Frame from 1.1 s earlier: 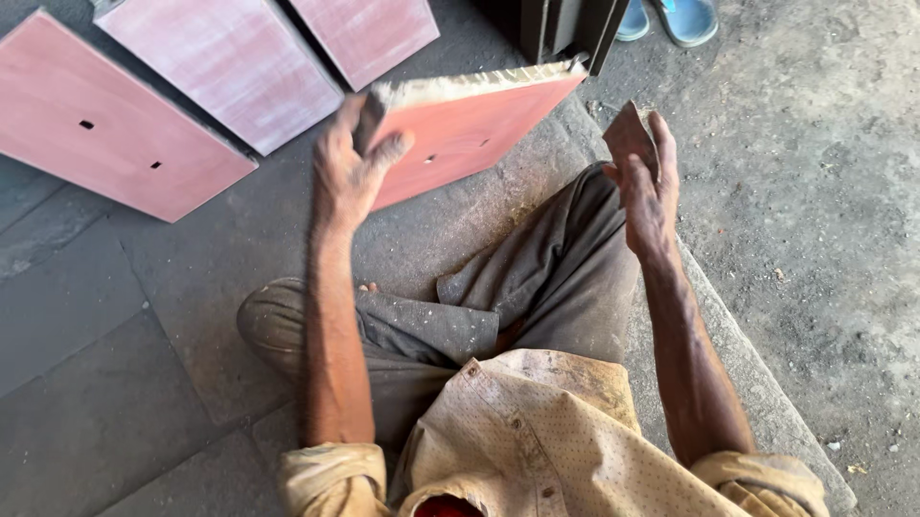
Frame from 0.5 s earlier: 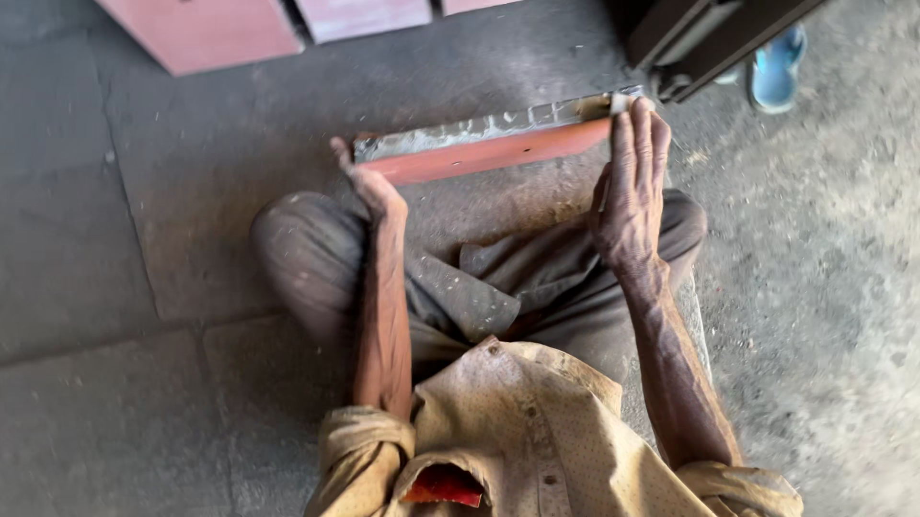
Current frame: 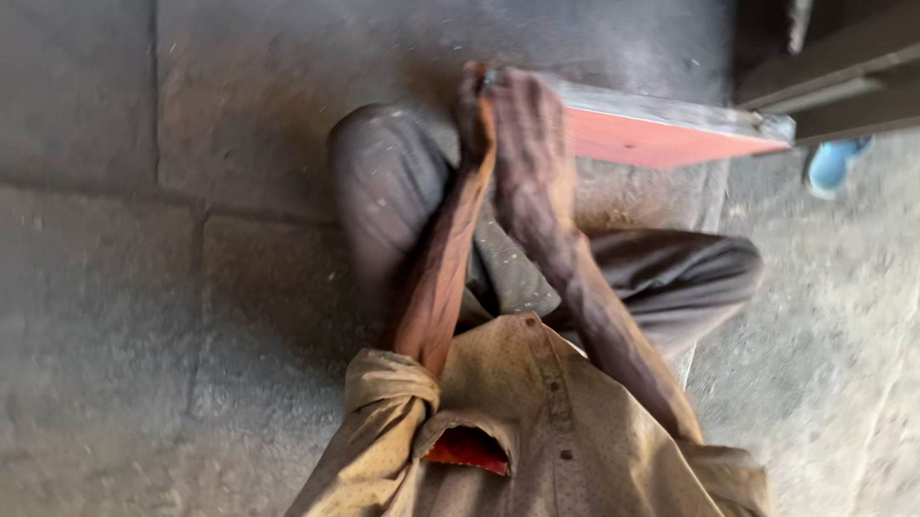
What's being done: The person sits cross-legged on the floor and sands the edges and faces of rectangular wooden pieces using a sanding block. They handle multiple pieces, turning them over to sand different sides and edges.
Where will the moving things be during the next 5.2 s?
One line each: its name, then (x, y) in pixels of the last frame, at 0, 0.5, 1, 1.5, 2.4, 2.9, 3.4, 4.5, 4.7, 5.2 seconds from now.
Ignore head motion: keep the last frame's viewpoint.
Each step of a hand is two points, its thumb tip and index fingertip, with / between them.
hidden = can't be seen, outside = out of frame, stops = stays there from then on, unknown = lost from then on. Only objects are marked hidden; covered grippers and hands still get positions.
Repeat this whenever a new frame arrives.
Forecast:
salmon-pink rectangular panel with grey edge: (632, 126) (637, 128) (664, 135) (633, 118) (603, 118) (598, 121) (588, 118) (633, 137) (629, 126) (642, 124)
flat brown sanding block: hidden hidden hidden (492, 127) hidden hidden hidden (686, 163) stops
left hand: (464, 79)/(480, 71) (482, 66)/(506, 69) (485, 72)/(515, 83) (467, 76)/(494, 73) (452, 72)/(474, 68) (442, 69)/(454, 70) (431, 71)/(445, 65) (627, 87)/(611, 70) (626, 88)/(605, 89) (634, 84)/(617, 81)
right hand: (560, 146)/(534, 92) (513, 135)/(509, 82) (542, 142)/(559, 94) (554, 142)/(553, 90) (611, 137)/(624, 84) (625, 160)/(640, 109) (621, 137)/(640, 83) (667, 150)/(684, 104) (679, 161)/(686, 118) (671, 155)/(692, 110)

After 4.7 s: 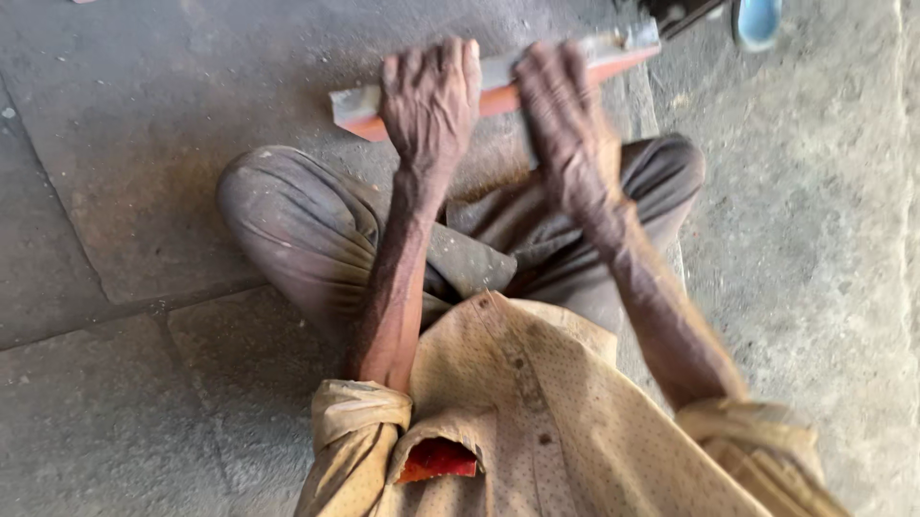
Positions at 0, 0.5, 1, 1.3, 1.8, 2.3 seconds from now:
flat brown sanding block: (565, 104) (566, 105) (546, 110) (569, 107) (558, 81) (554, 76)
right hand: (562, 101)/(547, 57) (547, 101)/(545, 50) (543, 104)/(532, 58) (547, 106)/(549, 58) (539, 94)/(560, 37) (514, 92)/(553, 43)

